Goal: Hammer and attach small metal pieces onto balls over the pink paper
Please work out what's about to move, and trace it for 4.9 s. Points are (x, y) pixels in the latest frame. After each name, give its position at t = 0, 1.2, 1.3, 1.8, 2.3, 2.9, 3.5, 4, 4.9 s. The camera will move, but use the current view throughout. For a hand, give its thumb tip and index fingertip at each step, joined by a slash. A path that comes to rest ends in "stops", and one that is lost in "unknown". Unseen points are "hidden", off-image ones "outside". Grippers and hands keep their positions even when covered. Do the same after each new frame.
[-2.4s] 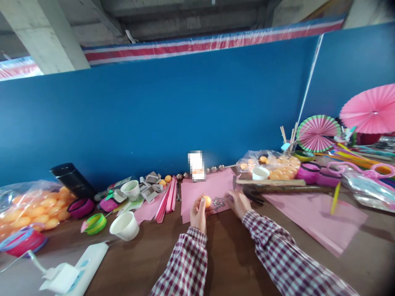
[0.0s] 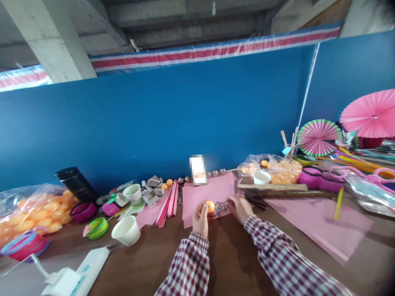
small metal tack: hidden hidden hidden hidden hidden hidden (226, 198) (217, 204) (216, 204)
right hand: (229, 203)/(226, 202) (229, 204)/(227, 204) (229, 203)/(227, 204) (229, 204)/(227, 204) (228, 203)/(227, 204) (229, 203)/(227, 204) (228, 200)/(226, 200) (218, 207)/(217, 205) (219, 207)/(216, 206)

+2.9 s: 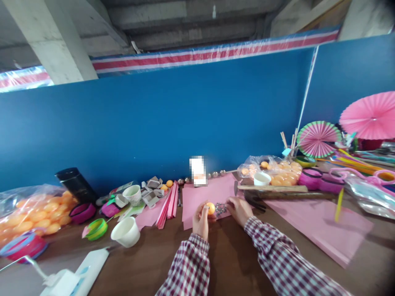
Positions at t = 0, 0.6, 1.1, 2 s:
small metal tack: hidden (226, 200) (217, 205) (216, 205)
right hand: (229, 205)/(227, 206) (228, 201)/(226, 201) (218, 208)/(217, 207) (219, 208)/(216, 207)

